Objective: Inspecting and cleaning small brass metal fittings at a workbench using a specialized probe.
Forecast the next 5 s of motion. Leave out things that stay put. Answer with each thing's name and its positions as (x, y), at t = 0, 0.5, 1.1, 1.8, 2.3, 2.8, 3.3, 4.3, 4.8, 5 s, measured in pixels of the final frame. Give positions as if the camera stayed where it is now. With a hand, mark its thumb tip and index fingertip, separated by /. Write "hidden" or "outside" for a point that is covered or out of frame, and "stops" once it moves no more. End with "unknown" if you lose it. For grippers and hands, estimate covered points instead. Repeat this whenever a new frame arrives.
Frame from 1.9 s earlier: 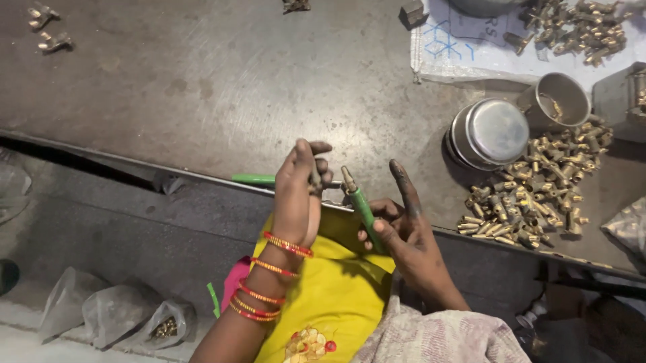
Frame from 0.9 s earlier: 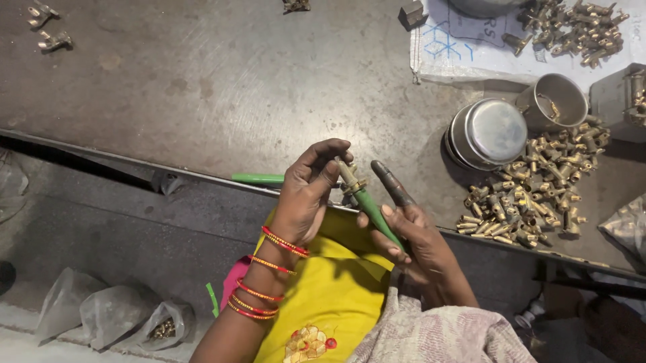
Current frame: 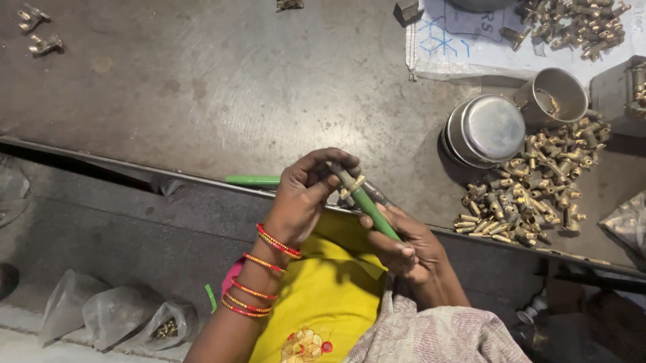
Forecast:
green-handled probe tool: (371, 211) (368, 208) (366, 202) (416, 170) (391, 168) (391, 160) (398, 158) (415, 194) (378, 198) (364, 191)
brass valve fitting: (345, 178) (309, 155) (345, 181) (406, 127) (459, 82) stops
brass valve fitting: (286, 4) (286, 4) (286, 4) (286, 4) (286, 4) (313, 21) (338, 88) (320, 109) (318, 118) (327, 127)
dark flanged brass fitting: (296, 4) (296, 4) (296, 4) (296, 4) (296, 4) (318, 22) (340, 87) (309, 74) stops
left hand: (339, 178)/(343, 158) (306, 157)/(304, 133) (342, 177)/(347, 161) (318, 171)/(323, 155) (302, 76)/(296, 45) (313, 24)/(322, 16) (345, 106)/(351, 93) (333, 149)/(342, 140) (311, 126)/(329, 136) (321, 136)/(337, 141)
right hand: (383, 205)/(365, 211) (382, 217)/(391, 165) (373, 214)/(385, 164) (426, 166)/(456, 138) (396, 182)/(415, 141) (398, 174)/(416, 136) (403, 171)/(423, 135) (421, 209)/(440, 178) (383, 212)/(401, 179) (369, 203)/(390, 174)

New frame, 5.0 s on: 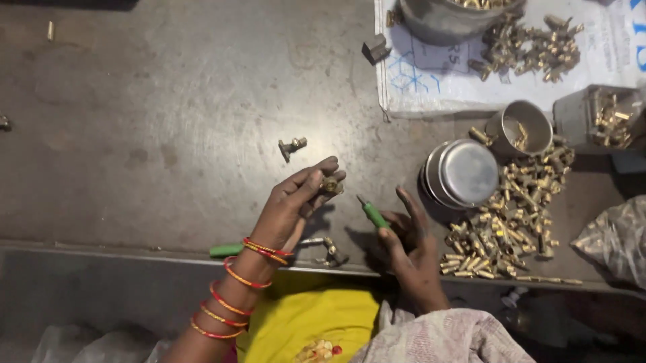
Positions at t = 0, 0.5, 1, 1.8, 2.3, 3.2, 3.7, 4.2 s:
green-handled probe tool: (376, 217) (358, 221) (369, 225) (372, 242) (350, 224) (383, 297) (369, 300) (375, 302)
brass valve fitting: (330, 186) (342, 202) (344, 215) (340, 246) (329, 225) hidden hidden hidden
left hand: (318, 175)/(335, 167) (339, 207)/(331, 179) (336, 206)/(332, 180) (345, 238)/(345, 222) (339, 205)/(335, 189) (388, 250)/(392, 248) (376, 249)/(383, 247) (383, 255)/(388, 249)
right hand: (384, 232)/(401, 192) (368, 225)/(375, 181) (381, 229)/(393, 185) (384, 256)/(394, 193) (409, 280)/(384, 195) (362, 289)/(398, 193) (403, 261)/(390, 213) (408, 223)/(396, 182)

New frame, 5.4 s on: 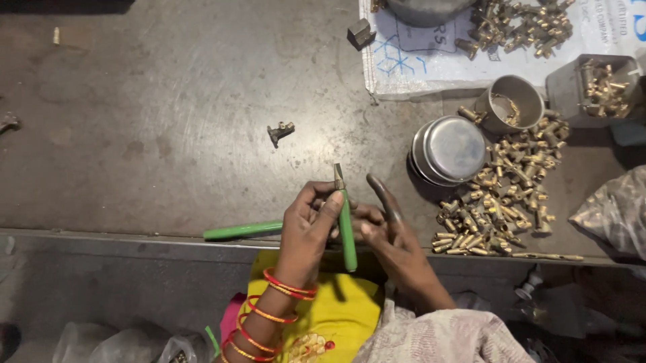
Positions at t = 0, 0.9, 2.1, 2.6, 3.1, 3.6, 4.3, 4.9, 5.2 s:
green-handled probe tool: (346, 227) (345, 220) (363, 225) (360, 216) (356, 259) (348, 257) (352, 238) (351, 224) (352, 218)
brass valve fitting: hidden (320, 195) (311, 169) (331, 211) hidden hidden hidden (307, 185) (324, 187)
left hand: (341, 197)/(345, 194) (294, 173)/(320, 170) (318, 177)/(320, 152) (355, 204)/(353, 194) (364, 216)/(369, 218) (353, 209)/(364, 212) (354, 204)/(360, 200) (287, 158)/(310, 158) (304, 164)/(325, 161)
right hand: (359, 229)/(372, 176) (351, 239)/(374, 179) (375, 226)/(351, 226) (367, 231)/(387, 175) (340, 228)/(374, 149) (370, 242)/(353, 191) (388, 226)/(382, 175) (363, 240)/(383, 184) (360, 236)/(385, 177)

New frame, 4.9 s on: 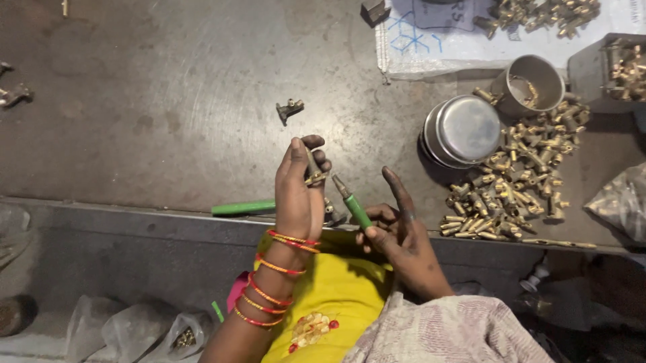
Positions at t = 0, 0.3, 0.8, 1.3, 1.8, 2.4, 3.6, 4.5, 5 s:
green-handled probe tool: (357, 212) (359, 206) (370, 204) (377, 212) (383, 214) (381, 202) (402, 190) (366, 198) (360, 208)
brass valve fitting: (314, 171) (331, 172) (348, 169) (352, 172) (325, 156) (335, 163) hidden hidden hidden
dark flanged brass fitting: (290, 110) (290, 110) (290, 110) (290, 110) (290, 110) (290, 110) (306, 126) (342, 181) (320, 207)
left hand: (294, 143)/(318, 144) (312, 148)/(334, 147) (340, 163)/(348, 150) (349, 172)/(357, 148) (318, 154)/(318, 129) (330, 162)/(332, 137) (303, 120)/(300, 118) (344, 173)/(342, 145) (329, 205)/(333, 189)
right hand: (369, 229)/(392, 172) (366, 224)/(394, 165) (381, 211)/(404, 157) (386, 206)/(390, 160) (395, 212)/(400, 164) (390, 214)/(412, 162) (409, 200)/(423, 163) (376, 207)/(393, 158) (369, 218)/(385, 165)

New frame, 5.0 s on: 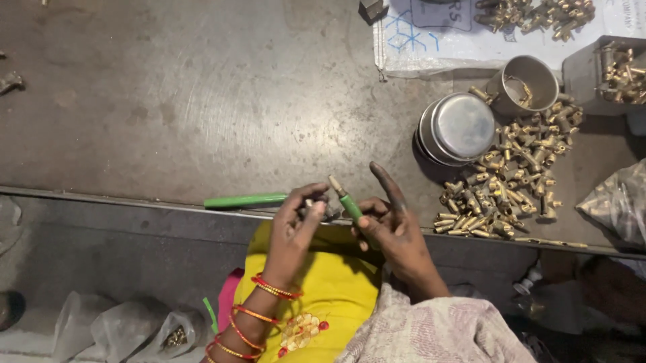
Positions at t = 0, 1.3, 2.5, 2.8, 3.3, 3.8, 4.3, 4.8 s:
green-handled probe tool: (352, 210) (340, 242) (349, 244) (348, 245) (345, 246) (343, 235) (351, 204) (345, 200)
dark flanged brass fitting: (309, 205) hidden (334, 209) (332, 207) (329, 204) (325, 200) (308, 184) (325, 179)
left hand: (321, 207)/(325, 190) (345, 201)/(352, 201) (358, 206)/(356, 204) (354, 206)/(362, 202) (351, 202)/(363, 203) (349, 198)/(356, 194) (335, 178)/(326, 177) (300, 155)/(323, 154)
right hand: (361, 219)/(376, 167) (380, 238)/(358, 183) (387, 218)/(369, 182) (371, 194)/(371, 133) (348, 190)/(371, 123) (368, 192)/(345, 143) (358, 214)/(383, 156) (347, 217)/(371, 155)

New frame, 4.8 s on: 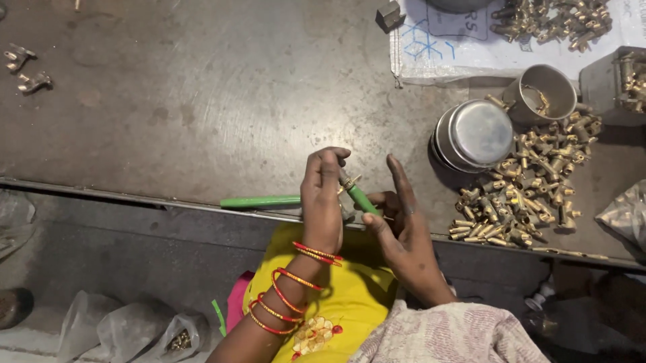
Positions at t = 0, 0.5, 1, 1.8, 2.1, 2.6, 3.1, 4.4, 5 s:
green-handled probe tool: (363, 201) (372, 191) (377, 207) (379, 209) (377, 199) (383, 211) (380, 209) (381, 290) (364, 277)
dark flanged brass fitting: (345, 179) (351, 166) (332, 151) (355, 175) (348, 167) (308, 142) (348, 201) (368, 276) (352, 264)
left hand: (323, 156)/(344, 156) (340, 160)/(354, 140) (336, 160)/(341, 136) (351, 172)/(355, 153) (350, 164)/(353, 146) (305, 141)/(303, 118) (376, 197)/(372, 189) (391, 228)/(414, 250) (377, 218)/(402, 236)
right hand: (364, 217)/(391, 159) (380, 201)/(394, 153) (389, 206)/(371, 210) (385, 206)/(404, 155) (372, 204)/(408, 150) (394, 203)/(378, 182) (380, 215)/(413, 157) (361, 230)/(397, 170) (371, 244)/(398, 188)

